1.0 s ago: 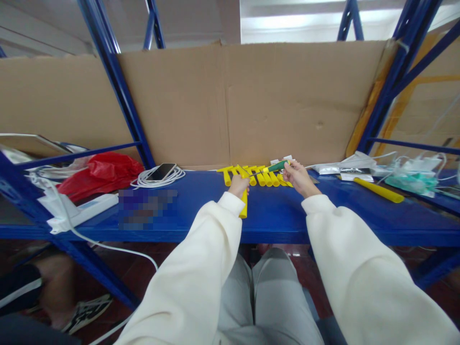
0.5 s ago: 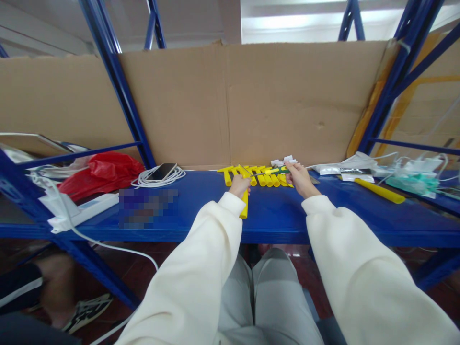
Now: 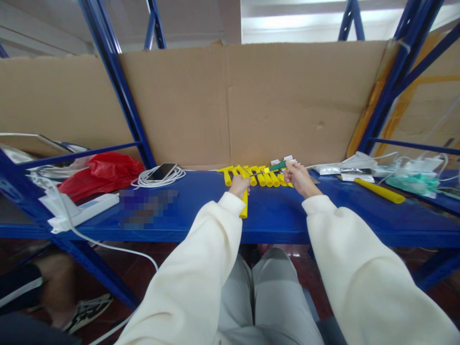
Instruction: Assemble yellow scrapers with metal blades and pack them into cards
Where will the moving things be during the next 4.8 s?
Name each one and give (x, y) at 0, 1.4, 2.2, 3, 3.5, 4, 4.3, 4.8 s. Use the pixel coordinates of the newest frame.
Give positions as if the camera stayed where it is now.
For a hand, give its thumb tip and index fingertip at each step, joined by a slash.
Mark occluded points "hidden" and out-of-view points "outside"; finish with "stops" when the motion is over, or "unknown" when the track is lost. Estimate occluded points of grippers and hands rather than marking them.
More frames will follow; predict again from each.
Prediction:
green and yellow screwdriver: (276, 168) (275, 167) (273, 169) (275, 168) (276, 168) (281, 168) (277, 176) (267, 183)
right hand: (282, 158)/(286, 166) (280, 158)/(285, 164) (281, 158)/(284, 164) (281, 157)/(286, 166) (282, 157)/(286, 165) (290, 157)/(294, 163) (282, 166)/(284, 170) (269, 182)/(275, 182)

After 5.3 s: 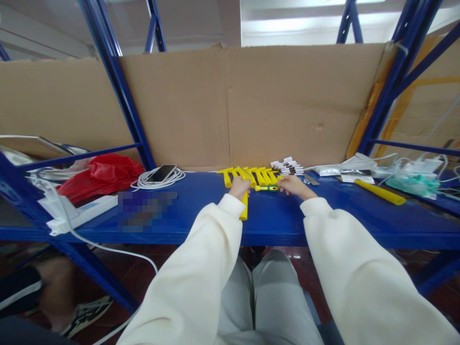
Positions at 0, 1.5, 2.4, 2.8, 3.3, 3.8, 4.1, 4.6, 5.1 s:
yellow plastic scraper: (245, 197) (253, 186) (253, 184) (254, 183) (255, 181) (255, 179) stops
thin metal blade: hidden hidden hidden (289, 178) (261, 179) stops
right hand: (276, 185)/(278, 186) (305, 184)/(302, 181) (296, 186)/(296, 184) (287, 180)/(285, 181) (259, 179)/(260, 181) (261, 182)/(262, 185) (262, 181)/(263, 184) (262, 181)/(263, 183) (260, 180)/(264, 178)

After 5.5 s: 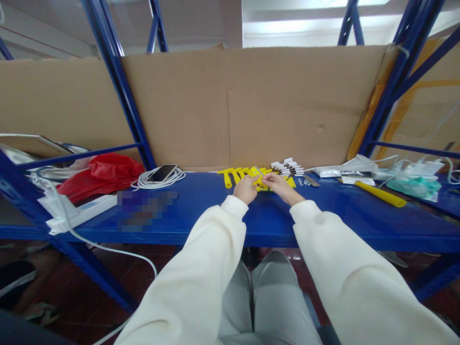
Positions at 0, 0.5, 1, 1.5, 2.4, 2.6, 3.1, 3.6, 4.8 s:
yellow plastic scraper: (254, 176) (255, 177) (255, 176) (258, 177) (257, 186) (256, 189) stops
right hand: (260, 181)/(264, 179) (259, 183)/(264, 184) (262, 180)/(266, 175) (263, 176)/(269, 171) (305, 184)/(304, 181) (306, 184)/(306, 182) (306, 183)/(304, 182) (304, 185)/(301, 184) (298, 188)/(296, 190)

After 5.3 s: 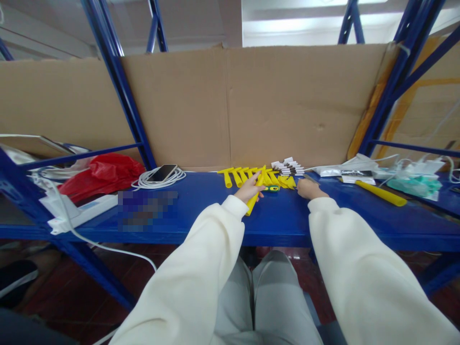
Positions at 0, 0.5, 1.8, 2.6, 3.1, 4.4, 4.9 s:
green and yellow screwdriver: (270, 189) (270, 189) (270, 189) (269, 189) (270, 180) (281, 170) (281, 170)
left hand: (266, 187)/(261, 171) (265, 186)/(257, 171) (270, 185)/(263, 170) (260, 181)/(250, 169) (260, 183)/(250, 171) (258, 187)/(251, 175) (259, 185)/(251, 175)
right hand: (300, 188)/(296, 187) (285, 173)/(280, 174) (264, 169)/(268, 167) (274, 192)/(272, 186) (271, 174)/(278, 173) (287, 160)/(292, 166) (286, 160)/(293, 166)

